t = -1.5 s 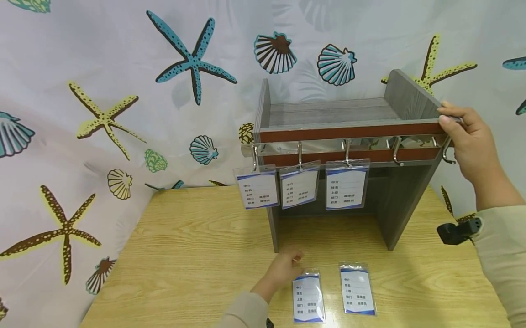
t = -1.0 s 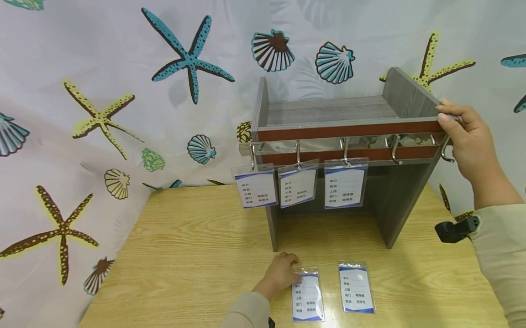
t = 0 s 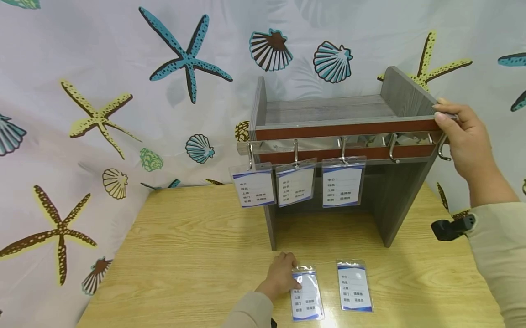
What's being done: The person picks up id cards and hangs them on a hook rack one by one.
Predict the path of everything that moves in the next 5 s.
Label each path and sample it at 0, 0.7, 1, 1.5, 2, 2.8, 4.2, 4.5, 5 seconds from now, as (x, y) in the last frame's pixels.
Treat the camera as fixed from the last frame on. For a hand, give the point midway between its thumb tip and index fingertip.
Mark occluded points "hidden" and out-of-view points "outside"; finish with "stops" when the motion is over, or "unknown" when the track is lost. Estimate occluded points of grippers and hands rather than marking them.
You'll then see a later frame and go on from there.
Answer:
white and blue ID card in clear sleeve: (307, 293) (302, 283) (302, 279) (320, 262) (337, 240) (362, 210) (397, 194) stops
left hand: (282, 265) (281, 250) (283, 245) (298, 233) (312, 211) (338, 183) (368, 162) stops

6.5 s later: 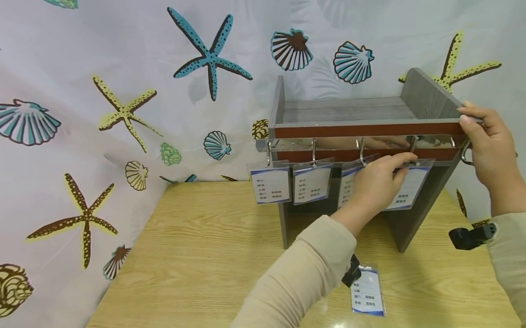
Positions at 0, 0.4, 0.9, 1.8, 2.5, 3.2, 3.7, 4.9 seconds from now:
white and blue ID card in clear sleeve: (367, 291) (367, 291) (367, 291) (367, 291) (367, 291) (367, 291) (367, 290) (377, 281)
left hand: (384, 162) (382, 164) (369, 171) (313, 164) (267, 136) (271, 124) stops
right hand: (425, 117) (425, 117) (437, 117) (422, 201) (358, 242) (346, 257) (344, 263) (360, 251)

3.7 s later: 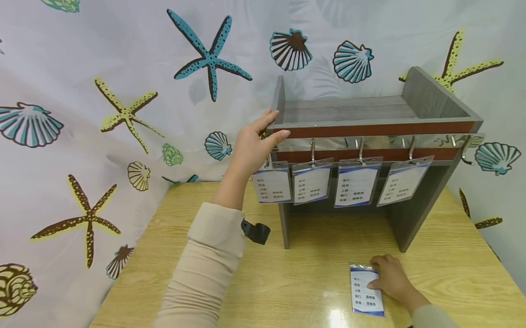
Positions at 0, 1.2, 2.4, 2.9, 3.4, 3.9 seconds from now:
white and blue ID card in clear sleeve: (367, 290) (376, 281) (426, 227) (453, 204) (462, 193) (463, 197)
right hand: (344, 263) (360, 251) (409, 201) (441, 178) (449, 165) (443, 162)

